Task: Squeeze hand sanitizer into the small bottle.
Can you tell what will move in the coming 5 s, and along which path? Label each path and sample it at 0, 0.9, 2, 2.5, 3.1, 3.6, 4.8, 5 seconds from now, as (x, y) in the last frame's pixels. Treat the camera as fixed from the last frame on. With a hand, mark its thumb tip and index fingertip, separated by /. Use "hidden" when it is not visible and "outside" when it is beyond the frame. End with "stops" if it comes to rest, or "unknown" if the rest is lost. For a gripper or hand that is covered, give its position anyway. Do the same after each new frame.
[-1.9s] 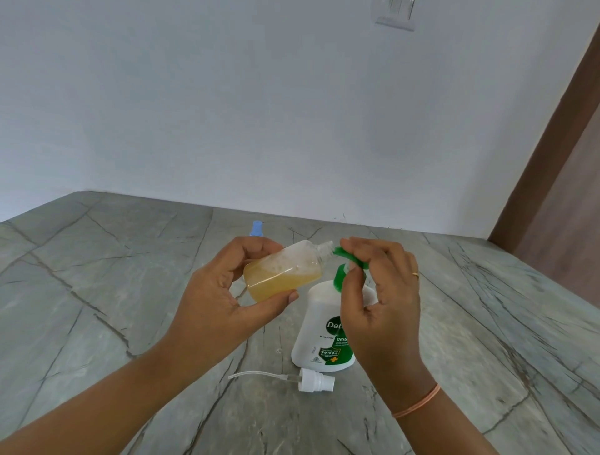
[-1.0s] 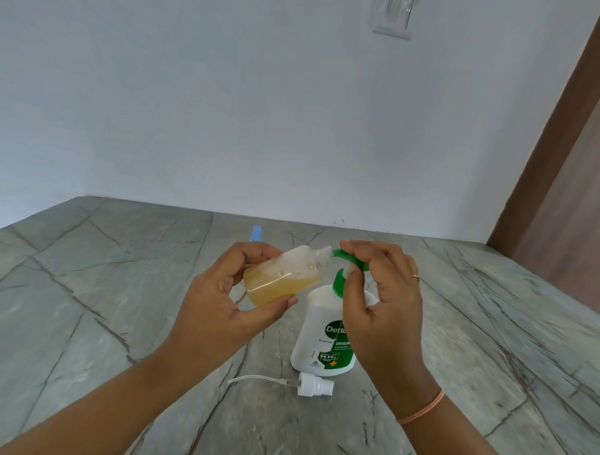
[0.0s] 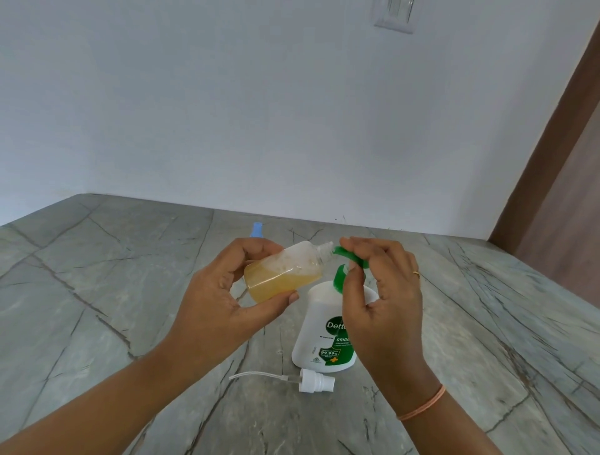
left hand: (297, 297)/(286, 247) (299, 299)/(288, 250) (300, 303)/(286, 254) (301, 305)/(285, 258) (298, 303)/(285, 256) (301, 305)/(287, 259) (298, 304)/(282, 257) (297, 302)/(282, 256)

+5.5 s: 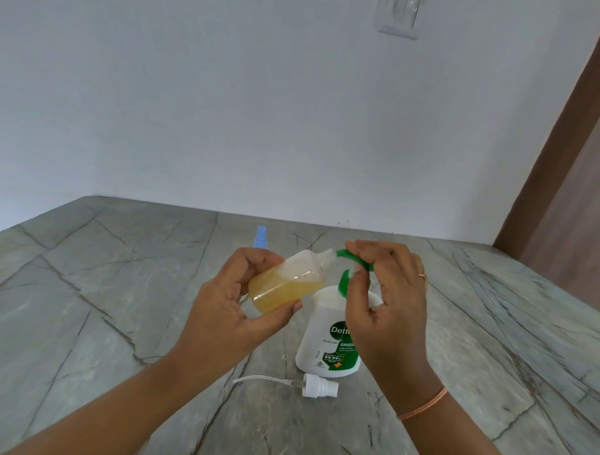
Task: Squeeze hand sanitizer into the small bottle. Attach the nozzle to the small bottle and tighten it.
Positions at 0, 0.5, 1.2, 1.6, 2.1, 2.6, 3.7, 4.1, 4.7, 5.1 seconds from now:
small clear bottle of yellow liquid: (288, 281) (287, 280) (289, 283) (288, 286) (272, 291) (263, 309) (266, 335) stops
white spray nozzle with tube: (312, 386) (312, 386) (312, 386) (312, 386) (312, 386) (312, 386) (345, 326) (328, 296) (273, 294) (270, 300)
left hand: (303, 308)/(288, 260) (303, 309)/(288, 261) (304, 310)/(288, 263) (306, 316)/(286, 273) (296, 307)/(277, 275) (284, 325)/(263, 291) (289, 349)/(267, 311) stops
right hand: (362, 269)/(347, 246) (362, 267)/(346, 244) (362, 266)/(350, 243) (361, 270)/(346, 245) (362, 265)/(356, 234) (339, 329)/(339, 288) (323, 323)/(310, 306) (315, 293)/(295, 280) (276, 291)/(253, 284) (271, 298)/(250, 288)

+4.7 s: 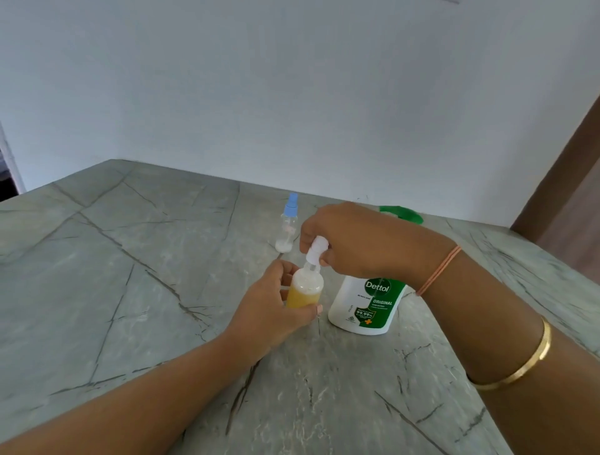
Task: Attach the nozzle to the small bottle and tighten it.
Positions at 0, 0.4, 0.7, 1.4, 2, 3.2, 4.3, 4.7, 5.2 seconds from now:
small clear bottle of yellow liquid: (304, 293) (304, 294) (303, 293) (303, 292) (294, 296) (296, 300) (296, 306) stops
white spray nozzle with tube: (315, 253) (311, 259) (311, 254) (310, 267) (307, 261) (308, 261) (307, 268) stops
left hand: (325, 305)/(306, 274) (325, 305)/(304, 271) (324, 306)/(303, 275) (325, 305)/(309, 269) (315, 306)/(305, 283) (313, 315)/(307, 282) (302, 320)/(315, 285) (306, 318)/(310, 290) (304, 321)/(313, 292)
right hand: (318, 250)/(295, 243) (312, 257)/(290, 248) (294, 255)/(317, 256) (277, 257)/(308, 250) (288, 270)/(301, 203) (287, 265)/(299, 245) (284, 275)/(282, 264) (285, 262)/(292, 254) (279, 267)/(286, 267)

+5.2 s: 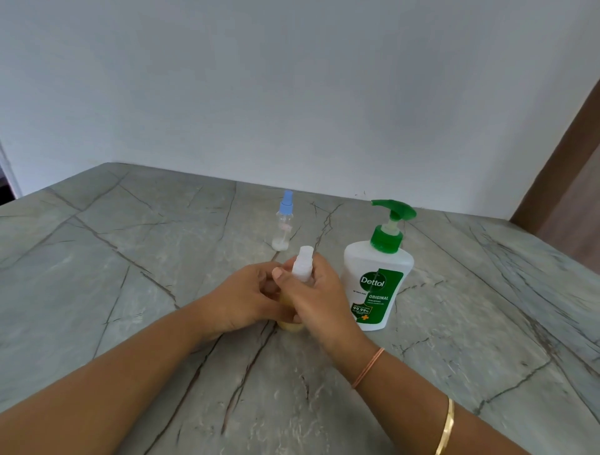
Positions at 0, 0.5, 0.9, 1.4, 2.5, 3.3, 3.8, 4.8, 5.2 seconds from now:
small clear bottle of yellow liquid: (290, 306) (293, 307) (291, 307) (292, 306) (293, 307) (317, 323) (428, 367) (415, 247) (397, 241)
white spray nozzle with tube: (303, 265) (303, 267) (302, 265) (302, 265) (303, 266) (322, 276) (414, 303) (415, 216) (397, 213)
left hand: (300, 318)/(308, 289) (296, 321)/(313, 289) (299, 320)/(313, 291) (299, 313)/(312, 287) (302, 310)/(309, 294) (330, 336)/(320, 291) (349, 343)/(333, 295) (321, 312)/(315, 293) (319, 311)/(313, 291)
right hand: (273, 265)/(280, 264) (272, 268)/(273, 254) (278, 265)/(279, 254) (274, 262)/(279, 263) (270, 260)/(279, 265) (301, 283)/(306, 282) (387, 309)/(384, 302) (403, 218)/(400, 213) (387, 216)/(388, 211)

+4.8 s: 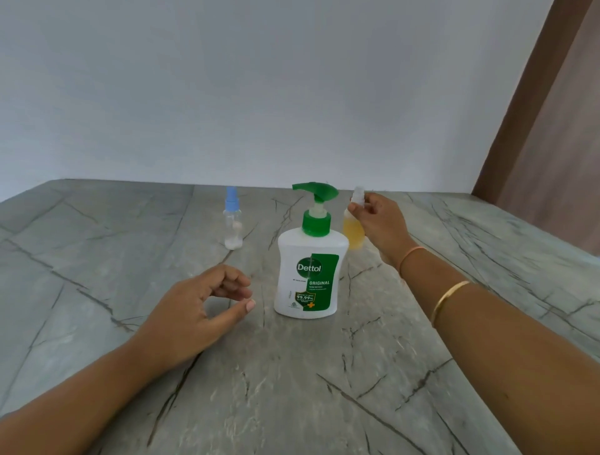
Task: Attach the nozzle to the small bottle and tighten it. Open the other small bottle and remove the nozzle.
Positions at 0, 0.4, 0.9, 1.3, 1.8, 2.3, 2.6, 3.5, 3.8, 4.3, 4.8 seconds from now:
small clear bottle of yellow liquid: (353, 228) (340, 224) (343, 224) stops
white spray nozzle with tube: (358, 198) (344, 197) (350, 200) stops
small clear bottle with blue nozzle: (232, 219) (232, 219) (232, 219) (232, 219) (232, 219) (232, 219) (232, 219) (222, 271) (242, 303) (248, 314) (246, 312)
left hand: (255, 305)/(253, 287) (254, 304)/(253, 285) (253, 304)/(252, 286) (244, 291)/(241, 280) (235, 282)/(227, 278) (226, 256)/(210, 244) (245, 237)/(209, 212) (234, 285)/(227, 276) (252, 324)/(253, 302) (263, 339)/(262, 306) (265, 338)/(258, 317)
right hand: (349, 201)/(348, 197) (337, 201)/(339, 197) (343, 204)/(362, 201) (362, 241)/(373, 229) (346, 306)/(346, 311) (245, 316)/(249, 321) (249, 317)/(253, 321) (256, 313)/(258, 314) (239, 284)/(255, 266) (229, 295)/(240, 293) (237, 297)/(232, 295)

